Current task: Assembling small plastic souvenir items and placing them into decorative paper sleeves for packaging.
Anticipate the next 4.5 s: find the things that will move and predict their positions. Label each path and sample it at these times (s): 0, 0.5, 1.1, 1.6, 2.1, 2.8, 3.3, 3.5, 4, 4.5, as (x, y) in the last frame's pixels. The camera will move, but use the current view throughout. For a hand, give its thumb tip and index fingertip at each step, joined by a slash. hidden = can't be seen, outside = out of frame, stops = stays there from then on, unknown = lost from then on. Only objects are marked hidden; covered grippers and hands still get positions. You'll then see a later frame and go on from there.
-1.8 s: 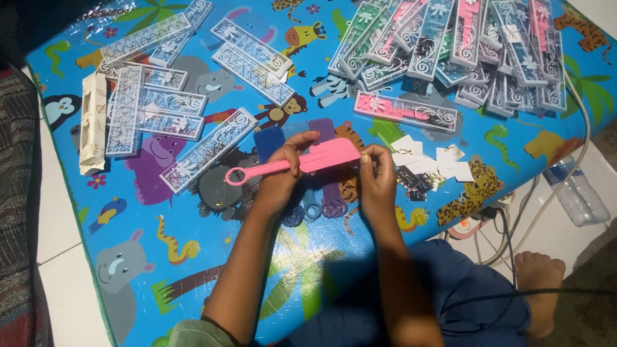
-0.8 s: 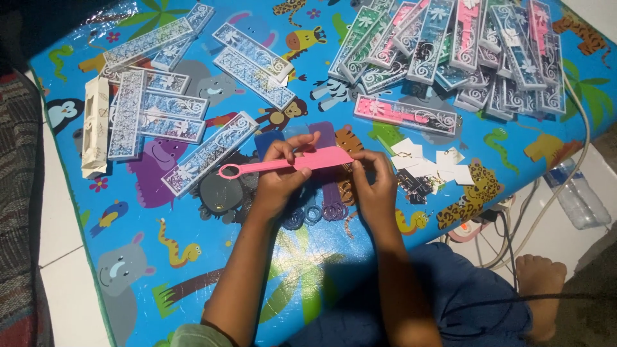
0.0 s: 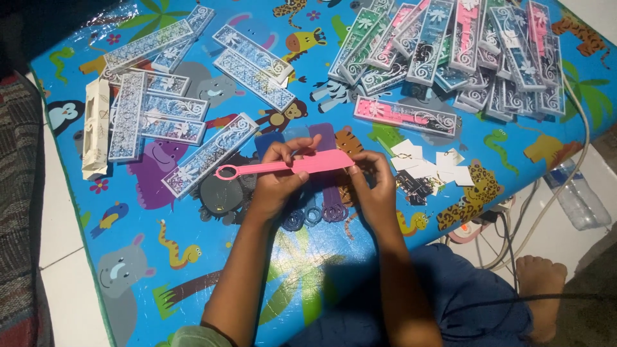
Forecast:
pink plastic paddle with ring handle: (291, 166) (289, 165) (288, 163) (299, 171) (288, 171) (282, 173) (283, 176) (282, 175) (280, 175) (277, 166)
left hand: (310, 173)/(287, 163) (308, 172)/(285, 162) (304, 170)/(284, 161) (327, 179)/(303, 171) (329, 173)/(315, 138) (352, 177)/(332, 166) (355, 178)/(330, 167) (356, 175)/(330, 166) (349, 174)/(331, 168) (343, 180)/(326, 166)
right hand: (352, 166)/(354, 160) (348, 168)/(351, 164) (352, 171)/(350, 170) (362, 167)/(360, 166) (350, 169)/(352, 170) (346, 175)/(346, 174) stops

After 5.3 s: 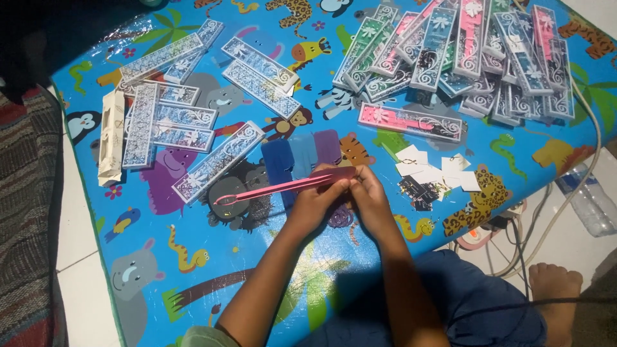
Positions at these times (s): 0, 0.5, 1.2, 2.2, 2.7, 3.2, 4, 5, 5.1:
pink plastic paddle with ring handle: (289, 186) (289, 183) (288, 178) (291, 169) (281, 157) (283, 154) (292, 149) stops
left hand: (354, 183)/(348, 174) (356, 182)/(344, 172) (345, 177)/(348, 172) (340, 178)/(339, 177) (333, 186)/(326, 173) (337, 190)/(324, 174) (337, 194)/(323, 172) (339, 203)/(334, 183) (339, 203)/(335, 184)
right hand: (350, 182)/(343, 180) (349, 182)/(339, 179) (347, 184)/(340, 179) (347, 186)/(341, 184) (343, 176)/(336, 171) (340, 180)/(339, 172) (341, 185)/(343, 182) (348, 191)/(349, 193) (347, 191)/(348, 192)

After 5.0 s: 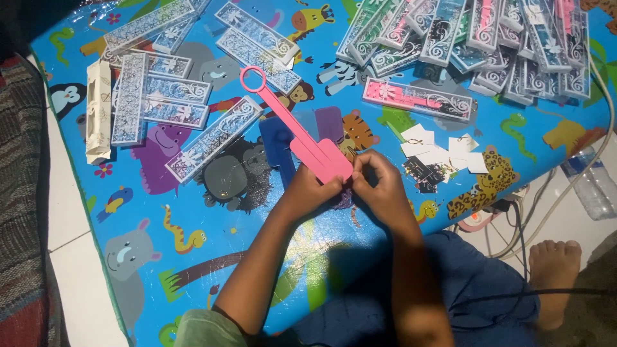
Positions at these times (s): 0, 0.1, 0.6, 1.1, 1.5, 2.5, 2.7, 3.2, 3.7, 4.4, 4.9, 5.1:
pink plastic paddle with ring handle: (298, 131) (298, 131) (295, 128) (297, 129) (298, 126) (285, 141) (286, 141) stops
left hand: (342, 188)/(337, 167) (342, 188)/(338, 167) (340, 185)/(332, 163) (343, 187)/(337, 164) (341, 185)/(335, 164) (344, 163)/(331, 145) (348, 164)/(334, 144) (340, 161)/(335, 153) (342, 165)/(332, 147) (347, 167)/(336, 147) (349, 166)/(339, 152) (350, 169)/(338, 152)
right hand: (353, 176)/(354, 178) (353, 176)/(354, 177) (352, 170)/(353, 171) (352, 173)/(354, 175) (351, 171)/(353, 173) (341, 168)/(347, 160) (344, 167)/(346, 164) (352, 165)/(352, 165) (348, 167)/(350, 165) stops

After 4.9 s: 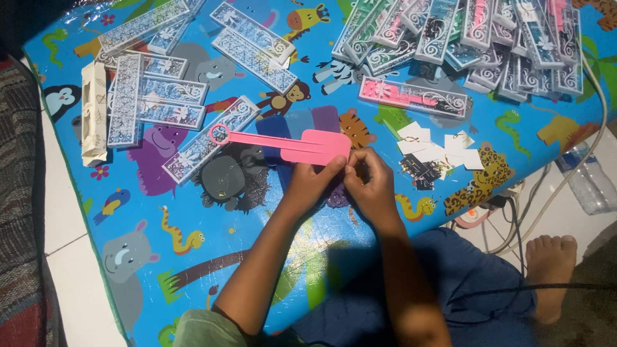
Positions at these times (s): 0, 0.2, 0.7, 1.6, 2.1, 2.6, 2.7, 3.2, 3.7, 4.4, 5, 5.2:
pink plastic paddle with ring handle: (285, 144) (285, 143) (286, 144) (287, 146) (289, 148) (289, 147) (289, 146) (289, 150) (293, 158) (334, 197) (347, 194) (345, 194)
left hand: (347, 164)/(336, 150) (348, 167)/(335, 150) (351, 165)/(342, 150) (352, 165)/(340, 153) (352, 165)/(338, 157) (353, 162)/(340, 154) (354, 163)/(341, 153) (356, 163)/(340, 152) (360, 165)/(346, 154) (345, 161)/(349, 156) (332, 154)/(346, 140) (329, 157)/(339, 139)
right hand: (347, 168)/(348, 168) (348, 167)/(350, 166) (350, 166)/(351, 166) (348, 167)/(350, 165) (349, 167)/(349, 166) (350, 167)/(348, 167) (349, 167)/(348, 167) (352, 167)/(350, 166) (353, 167)/(349, 163) (362, 158)/(360, 154) (405, 132)/(414, 118) (471, 87)/(495, 65)

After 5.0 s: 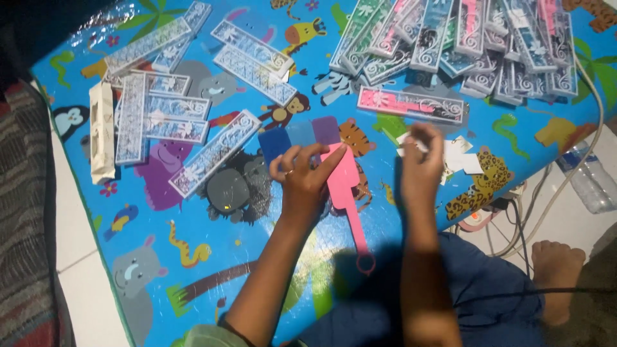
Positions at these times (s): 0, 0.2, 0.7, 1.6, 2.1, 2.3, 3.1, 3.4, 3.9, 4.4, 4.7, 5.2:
pink plastic paddle with ring handle: (350, 202) (348, 202) (346, 202) (344, 206) (340, 205) (341, 203) (311, 174) (331, 160) (340, 162) (336, 163) (339, 158) (338, 155)
ornate blue-filled case with white label: (528, 31) (528, 31) (528, 31) (438, 22) (401, 19) stops
ornate navy-filled case: hidden hidden hidden (526, 26) (460, 18) (493, 25) (517, 45) stops
ornate light-blue-filled case: (431, 29) (431, 29) (431, 29) (400, 23) (363, 15) stops
ornate pink-filled case: (471, 18) (471, 18) (471, 18) (423, 21) hidden hidden hidden hidden hidden hidden hidden hidden
left hand: (333, 163)/(347, 149) (331, 165)/(340, 148) (331, 164)/(337, 146) (335, 166)/(336, 149) (331, 162)/(336, 142) (331, 161)/(337, 142) (284, 140)/(286, 120) (292, 145)/(295, 126) (294, 145)/(293, 142) (290, 148)/(292, 151) (285, 144)/(289, 146) (288, 145)/(293, 139)
right hand: (405, 138)/(413, 125) (469, 91)/(492, 68) (487, 41)/(526, 29) (475, 78)/(503, 49) (443, 81)/(450, 51) (458, 79)/(489, 50) (301, 175)/(309, 143) (329, 165)/(325, 141) (338, 159)/(331, 145) (340, 165)/(331, 144) (327, 172)/(322, 131) (326, 158)/(323, 140)

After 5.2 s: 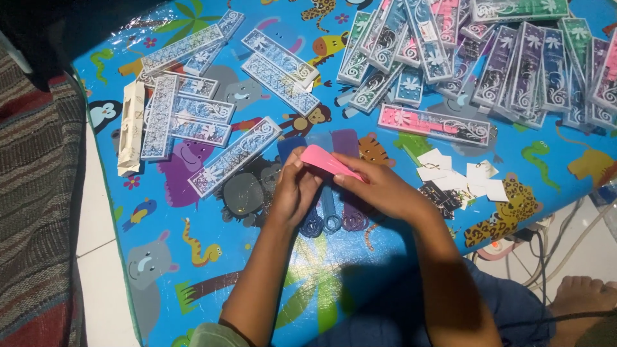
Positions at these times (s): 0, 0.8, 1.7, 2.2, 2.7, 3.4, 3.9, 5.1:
pink plastic paddle with ring handle: (350, 173) (358, 174) (361, 172) (355, 170) (343, 174) (391, 149) (405, 140) (463, 135)
clear case with white ornament: (235, 156) (235, 156) (235, 156) (235, 156) (235, 156) (236, 166) (225, 149) (322, 136)
left hand: (302, 159)/(308, 154) (303, 158)/(308, 155) (307, 162)/(312, 163) (303, 160)/(305, 160) (295, 160)/(298, 159) (262, 152)/(265, 132) (245, 153)/(223, 119) (349, 165)/(356, 130)
right hand: (337, 177)/(337, 157) (342, 184)/(341, 151) (350, 191)/(347, 146) (345, 183)/(342, 141) (332, 184)/(337, 145) (386, 149)/(415, 116) (401, 150)/(421, 135) (467, 127)/(439, 124)

